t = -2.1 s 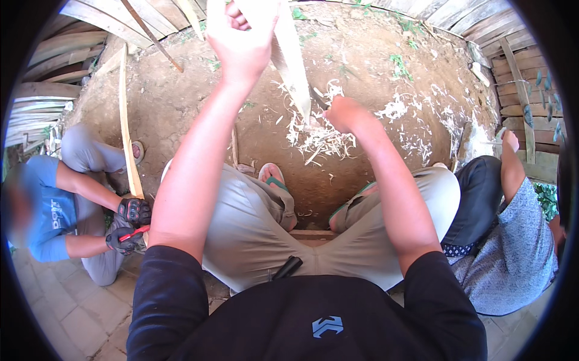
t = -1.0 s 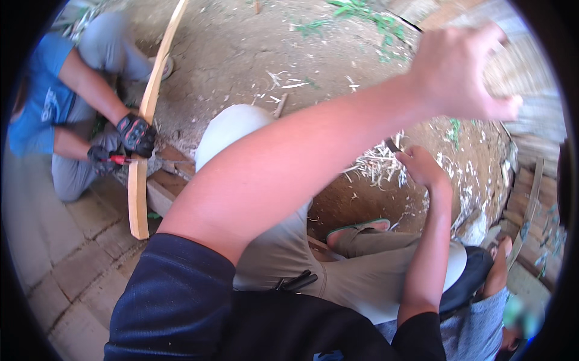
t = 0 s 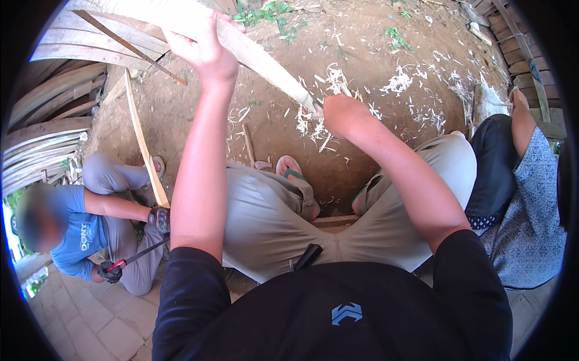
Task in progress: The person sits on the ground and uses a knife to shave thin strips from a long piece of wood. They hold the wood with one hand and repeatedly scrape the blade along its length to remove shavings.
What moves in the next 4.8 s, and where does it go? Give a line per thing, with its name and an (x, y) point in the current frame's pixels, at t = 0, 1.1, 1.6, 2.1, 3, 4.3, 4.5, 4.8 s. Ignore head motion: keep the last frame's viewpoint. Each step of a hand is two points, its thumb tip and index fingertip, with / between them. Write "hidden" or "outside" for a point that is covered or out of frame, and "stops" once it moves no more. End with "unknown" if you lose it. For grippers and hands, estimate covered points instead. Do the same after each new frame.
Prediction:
long tapered pale wooden stave: (222, 34) (216, 35) (216, 31) (228, 33) (197, 33) (231, 32) (259, 25) outside
knife with curved dark blade: (319, 104) (319, 106) (322, 98) (318, 104) hidden (343, 93) (372, 85) (394, 81)
left hand: (205, 11)/(195, 5) (194, 9)/(201, 8) (198, 3)/(202, 8) (206, 1)/outside (220, 13)/(217, 11) outside outside outside
right hand: (334, 118)/(335, 114) (332, 115)/(331, 113) (340, 110)/(341, 106) (336, 112)/(336, 109) (334, 113)/(334, 107) (355, 94)/(367, 93) (376, 96)/(391, 96) (404, 90)/(416, 88)

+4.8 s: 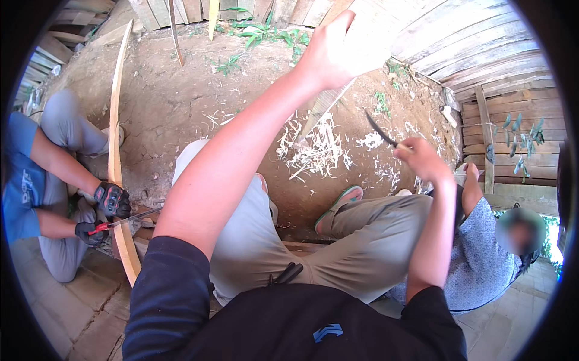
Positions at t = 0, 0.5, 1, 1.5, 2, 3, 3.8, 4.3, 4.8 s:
long tapered pale wooden stave: (366, 45) (338, 38) (227, 94) (239, 240) (304, 269) (257, 255) (260, 266) (277, 267) (277, 270)
knife with curved dark blade: (391, 142) (374, 106) (338, 153) (347, 154) (348, 157) (348, 161) (331, 178) (326, 174) (317, 166)
left hand: (392, 35)/(381, 17) (356, 44)/(352, 40) (280, 96)/(250, 70) (283, 208)/(248, 198) (327, 242)/(307, 228) (278, 180)/(278, 168) (307, 204)/(304, 172) (325, 208)/(322, 189) (317, 207)/(322, 191)
right hand: (398, 151)/(403, 152) (373, 114)/(373, 121) (353, 156)/(348, 153) (359, 163)/(357, 159) (359, 171)/(356, 167) (357, 172)/(357, 180) (336, 182)/(337, 193) (332, 183)/(333, 195) (323, 181)/(321, 182)

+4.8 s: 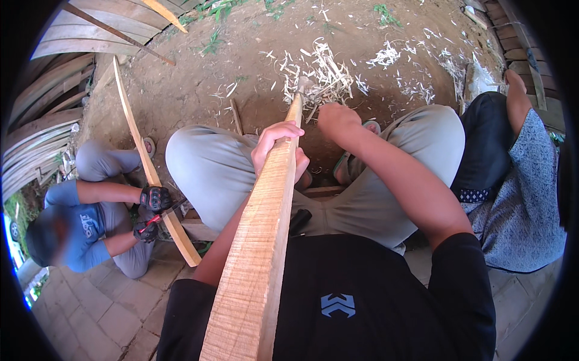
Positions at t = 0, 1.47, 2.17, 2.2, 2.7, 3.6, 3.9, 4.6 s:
long tapered pale wooden stave: (264, 226) (276, 223) (272, 225) (273, 224) (272, 222) (272, 223) (273, 224) (268, 223)
knife with curved dark blade: (316, 105) (322, 116) (315, 121) (315, 122) (323, 125) (322, 121) stops
right hand: (326, 118)/(328, 120) (335, 124)/(340, 133) (327, 120)/(330, 121) (328, 123)/(331, 122) (331, 130)/(342, 142) (334, 127)/(341, 136) (331, 131)/(339, 138) (327, 116)/(330, 118)

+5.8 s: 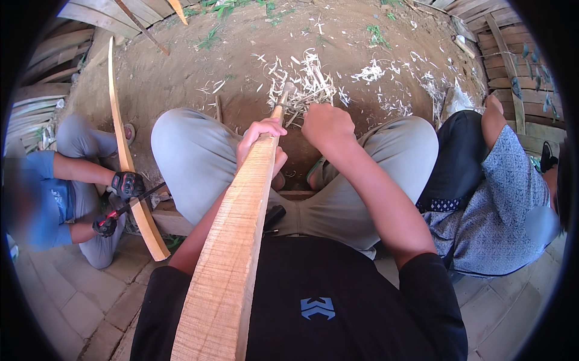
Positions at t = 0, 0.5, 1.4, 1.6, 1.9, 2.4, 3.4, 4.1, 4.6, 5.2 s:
long tapered pale wooden stave: (240, 217) (240, 219) (234, 211) (235, 211) (235, 212) (238, 211) (238, 207) (236, 204) (234, 208) (241, 211)
knife with curved dark blade: (301, 110) (301, 126) (296, 118) (291, 114) (293, 120) (303, 119) (302, 112) (295, 112) (285, 104) (296, 109)
right hand: (315, 121)/(315, 122) (313, 118)/(314, 119) (305, 128)/(310, 136) (301, 127)/(302, 131) (306, 121)/(306, 123) (309, 125)/(320, 134) (308, 118)/(316, 126) (307, 127)/(306, 129) (293, 115)/(294, 117) (299, 112)/(308, 117)

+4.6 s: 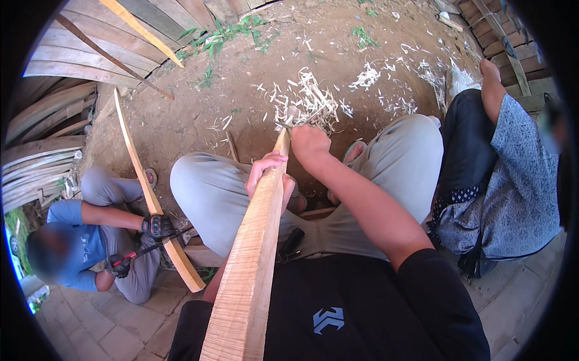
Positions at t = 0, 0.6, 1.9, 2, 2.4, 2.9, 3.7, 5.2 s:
knife with curved dark blade: (289, 129) (301, 132) (298, 127) (297, 126) (296, 121) (302, 131) (298, 137) (296, 125)
right hand: (299, 138)/(301, 140) (304, 134)/(314, 137) (311, 135)/(311, 136) (309, 135)/(309, 136) (308, 130)/(307, 131) (316, 144)/(315, 141) (309, 145)/(309, 143) (308, 138)/(308, 136)

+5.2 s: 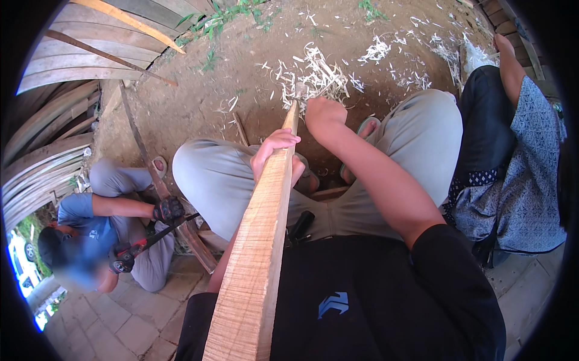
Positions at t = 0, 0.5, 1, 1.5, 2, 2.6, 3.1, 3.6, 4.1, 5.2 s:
long tapered pale wooden stave: (262, 218) (260, 218) (267, 223) (278, 228) (277, 234) (267, 223) (270, 229) (270, 232) (274, 232) (274, 235)
knife with curved dark blade: (303, 102) (306, 114) (310, 92) (319, 113) (320, 106) (328, 97) (327, 101) (324, 111) (314, 112) (324, 108)
left hand: (295, 157)/(291, 143) (296, 156)/(291, 142) (297, 157)/(295, 140) (301, 158)/(294, 137) (297, 155)/(273, 143) (291, 149)/(273, 124) (296, 155)/(280, 133) (299, 155)/(274, 138) (297, 160)/(275, 132) (296, 156)/(274, 137)
right hand: (317, 115)/(317, 113) (318, 118)/(319, 119) (322, 97)/(332, 97) (329, 116)/(339, 118) (332, 102)/(341, 104) (345, 98)/(350, 99) (338, 101)/(349, 104) (332, 112)/(343, 111) (332, 120)/(338, 123) (330, 106)/(345, 112)

